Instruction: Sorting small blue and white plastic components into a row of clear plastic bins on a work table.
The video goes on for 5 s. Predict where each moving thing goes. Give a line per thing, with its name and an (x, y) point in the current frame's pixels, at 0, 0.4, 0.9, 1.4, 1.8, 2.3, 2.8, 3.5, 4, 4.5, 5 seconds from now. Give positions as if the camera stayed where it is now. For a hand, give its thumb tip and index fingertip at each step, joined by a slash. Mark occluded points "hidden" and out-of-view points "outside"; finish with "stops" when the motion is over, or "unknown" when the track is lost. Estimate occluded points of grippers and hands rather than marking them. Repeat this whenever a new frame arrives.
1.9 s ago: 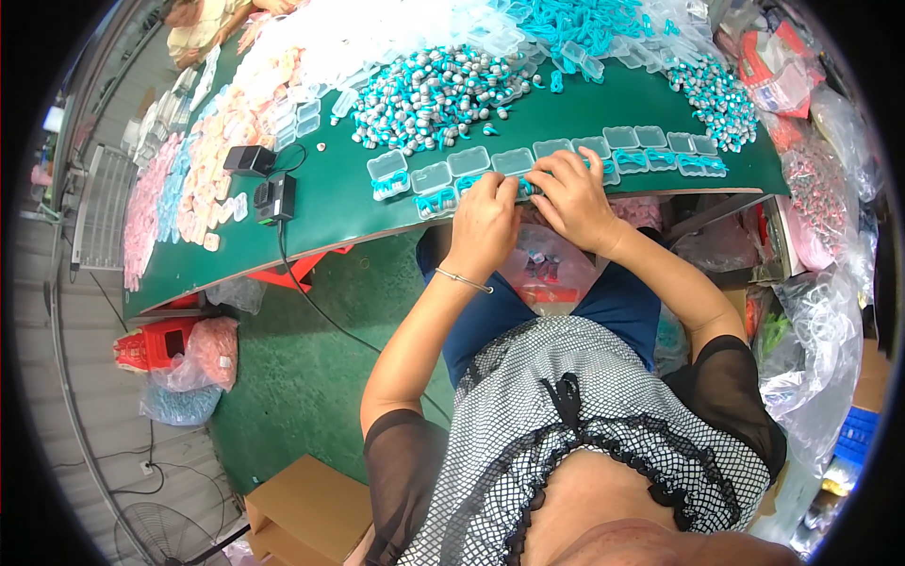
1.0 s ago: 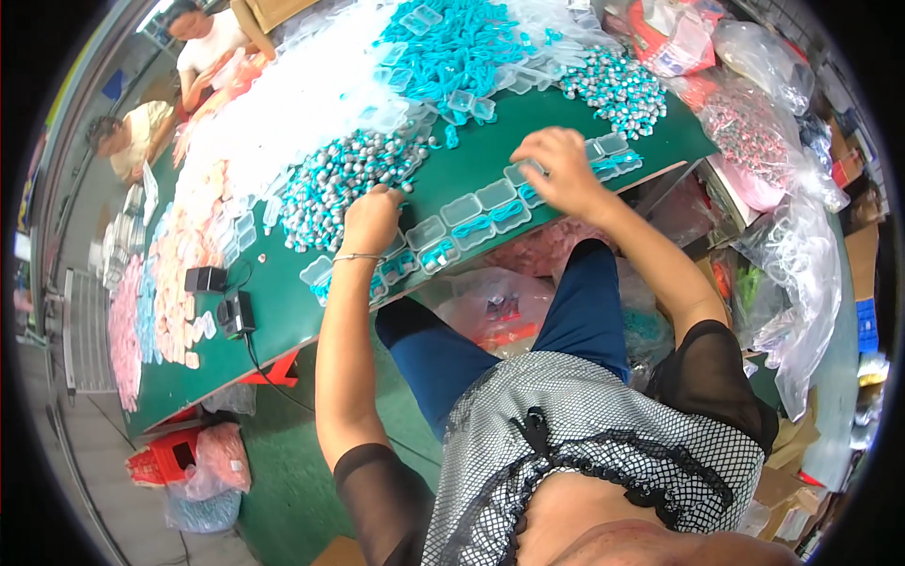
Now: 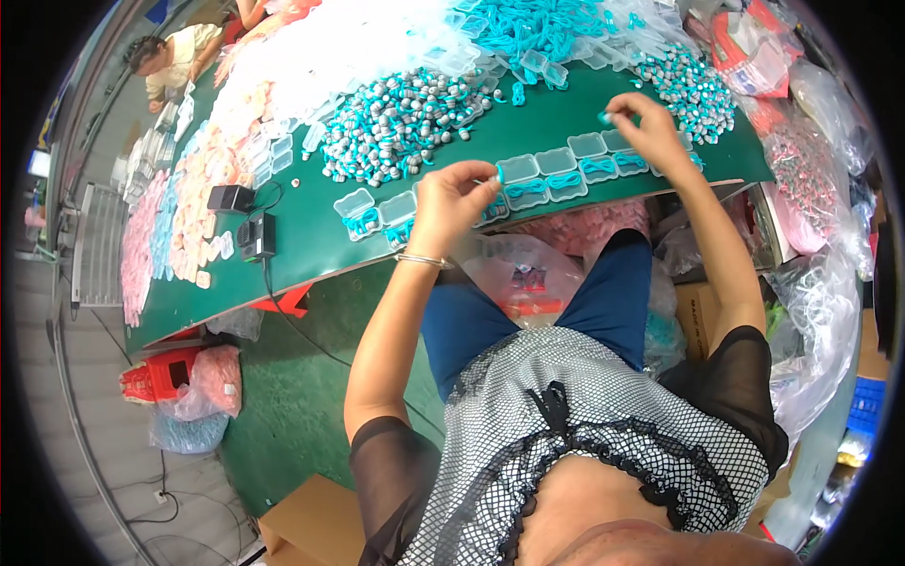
blue and grey earplug: (605, 119) (542, 185) hidden hidden hidden hidden hidden hidden hidden hidden hidden
left hand: (495, 184)/(492, 173) (517, 200)/(516, 192) (519, 207)/(520, 201) (516, 205)/(516, 193) (476, 157)/(477, 143) (512, 204)/(513, 199) (508, 205)/(506, 199) (511, 198)/(507, 195) (507, 200)/(509, 186) (473, 135)/(468, 130) (471, 128)/(463, 117)
right hand: (614, 117)/(612, 110) (550, 187)/(549, 182) (547, 199)/(547, 194) (547, 199)/(549, 192) (568, 187)/(567, 180) (569, 192)/(568, 187) (544, 194)/(542, 188) (541, 195)/(538, 185) (546, 193)/(537, 184) (571, 176)/(564, 168) (669, 108)/(668, 103)

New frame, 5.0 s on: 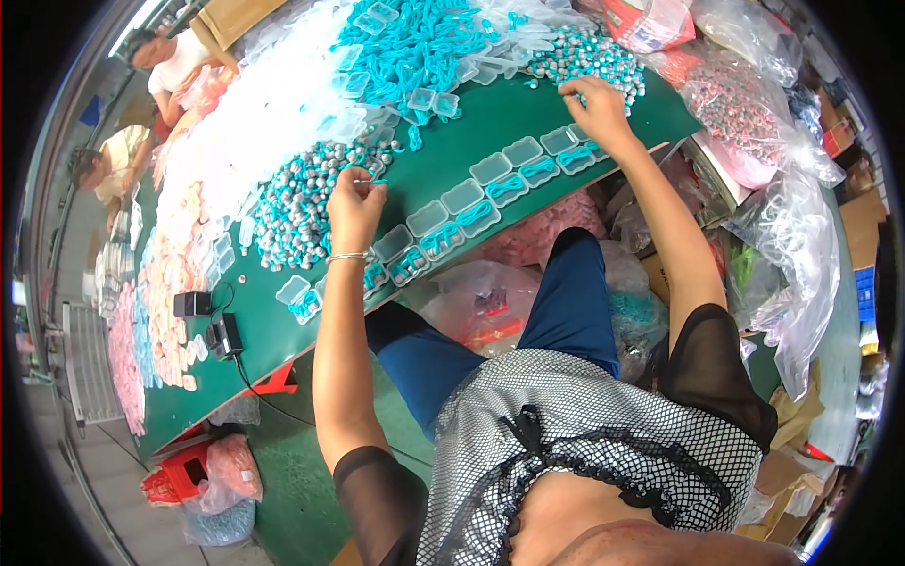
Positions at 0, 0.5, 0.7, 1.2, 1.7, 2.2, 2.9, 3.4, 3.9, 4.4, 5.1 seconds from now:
blue and grey earplug: (376, 181) (399, 189) (411, 190) hidden hidden hidden hidden hidden hidden hidden hidden
blue and grey earplug: hidden (562, 96) (527, 112) (484, 209) hidden hidden hidden hidden hidden hidden hidden
blue and grey earplug: hidden hidden hidden hidden hidden hidden hidden (420, 169) (422, 167) (484, 191) hidden
blue and grey earplug: hidden hidden hidden hidden hidden hidden (532, 84) (530, 85) (533, 89) (513, 185) hidden
left hand: (379, 187)/(368, 178) (396, 198)/(393, 187) (410, 195)/(406, 186) (469, 222)/(466, 219) (472, 228)/(471, 224) (463, 220)/(462, 215) (401, 141)/(406, 136) (415, 169)/(413, 169) (416, 174)/(414, 166) (496, 197)/(494, 191) (490, 195)/(491, 194)
right hand: (567, 98)/(564, 93) (574, 96)/(567, 89) (534, 117)/(532, 105) (498, 216)/(493, 208) (499, 215)/(493, 210) (503, 212)/(500, 204) (526, 187)/(525, 181) (546, 91)/(539, 85) (540, 93)/(540, 88) (525, 190)/(523, 184) (525, 193)/(523, 188)

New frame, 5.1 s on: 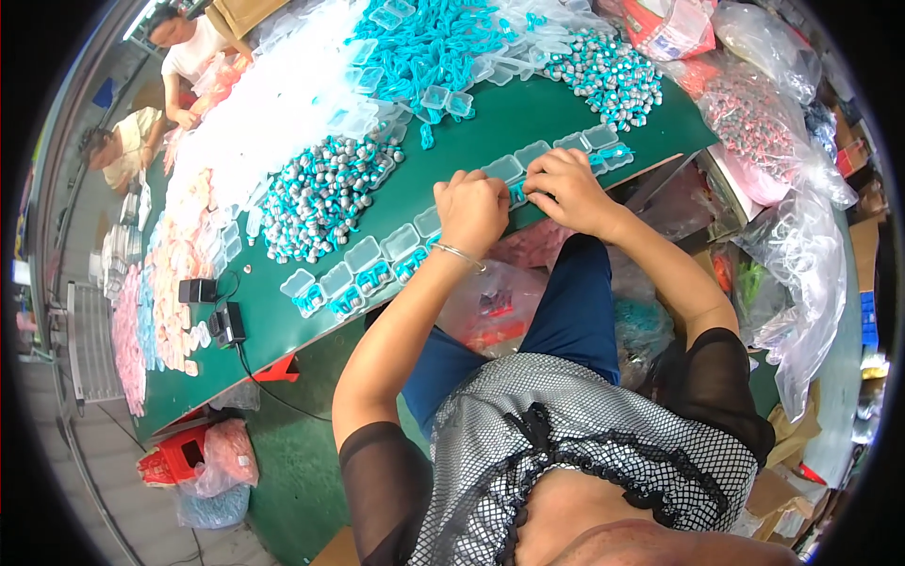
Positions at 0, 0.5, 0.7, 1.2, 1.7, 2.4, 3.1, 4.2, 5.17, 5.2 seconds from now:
blue and grey earplug: hidden hidden hidden hidden (426, 167) (503, 177) (528, 180) hidden hidden hidden
blue and grey earplug: hidden hidden hidden (550, 78) (544, 126) (550, 171) (553, 172) hidden hidden hidden
left hand: (500, 199)/(501, 197) (465, 201)/(460, 194) (386, 195)/(383, 187) (365, 201)/(364, 196) (419, 167)/(421, 161) (506, 184)/(501, 175) (536, 182)/(536, 176) (540, 184)/(540, 169) (388, 162)/(391, 156) (388, 158)/(393, 155)
right hand: (536, 198)/(533, 193) (567, 76)/(566, 74) (566, 70)/(564, 70) (561, 80)/(558, 76) (554, 129)/(547, 122) (566, 176)/(557, 168) (566, 177)/(563, 171) (567, 172)/(563, 161) (567, 128)/(565, 119) (567, 132)/(565, 123)

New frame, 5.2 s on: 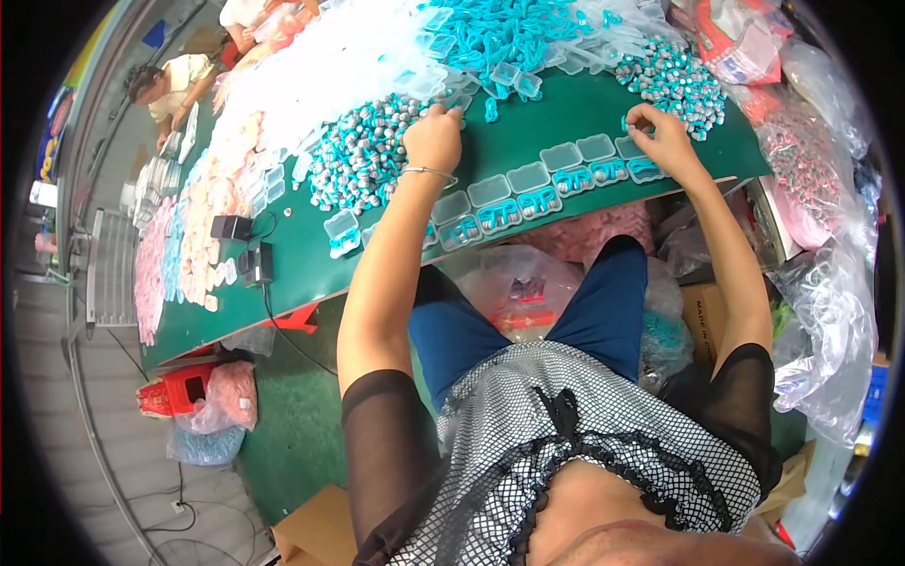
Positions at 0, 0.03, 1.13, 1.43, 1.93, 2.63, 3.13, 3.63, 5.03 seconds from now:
blue and grey earplug: hidden hidden hidden hidden hidden hidden (652, 106) (657, 120) (675, 166)
left hand: (452, 127)/(456, 122) (453, 124)/(458, 121) (629, 171)/(632, 169) (629, 171)/(631, 173) (622, 171)/(623, 166) (413, 156)/(412, 148) (450, 123)/(456, 117) (478, 104)/(475, 106) (665, 164)/(676, 157)
right hand: (633, 129)/(633, 120) (633, 132)/(633, 124) (657, 176)/(659, 170) (657, 175)/(658, 171) (682, 141)/(681, 134) (664, 110)/(655, 106) (658, 109)/(652, 98) (658, 129)/(655, 114) (685, 174)/(685, 168)

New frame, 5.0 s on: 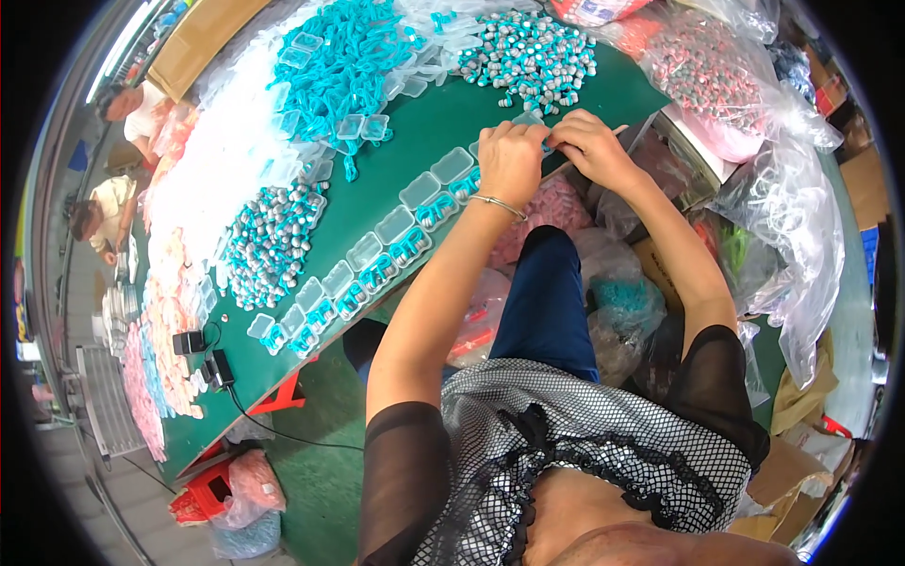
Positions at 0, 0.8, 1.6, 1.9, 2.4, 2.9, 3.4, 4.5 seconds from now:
small clear hinged plastic box: (537, 134) (537, 134) (558, 144) (557, 143) (557, 145) (556, 147) (561, 149) hidden
left hand: (536, 146)/(545, 135) (542, 157)/(531, 137) (547, 171)/(542, 142) (547, 175)/(544, 138) (548, 169)/(544, 123) (549, 168)/(546, 123) (550, 164)/(553, 145) (519, 182)/(512, 151)
right hand: (563, 147)/(559, 141) (568, 116)/(562, 108) (563, 129)/(558, 122) (558, 131)/(555, 119) (585, 139)/(579, 127) (585, 172)/(574, 147) (588, 161)/(584, 134) (524, 136)/(507, 119)

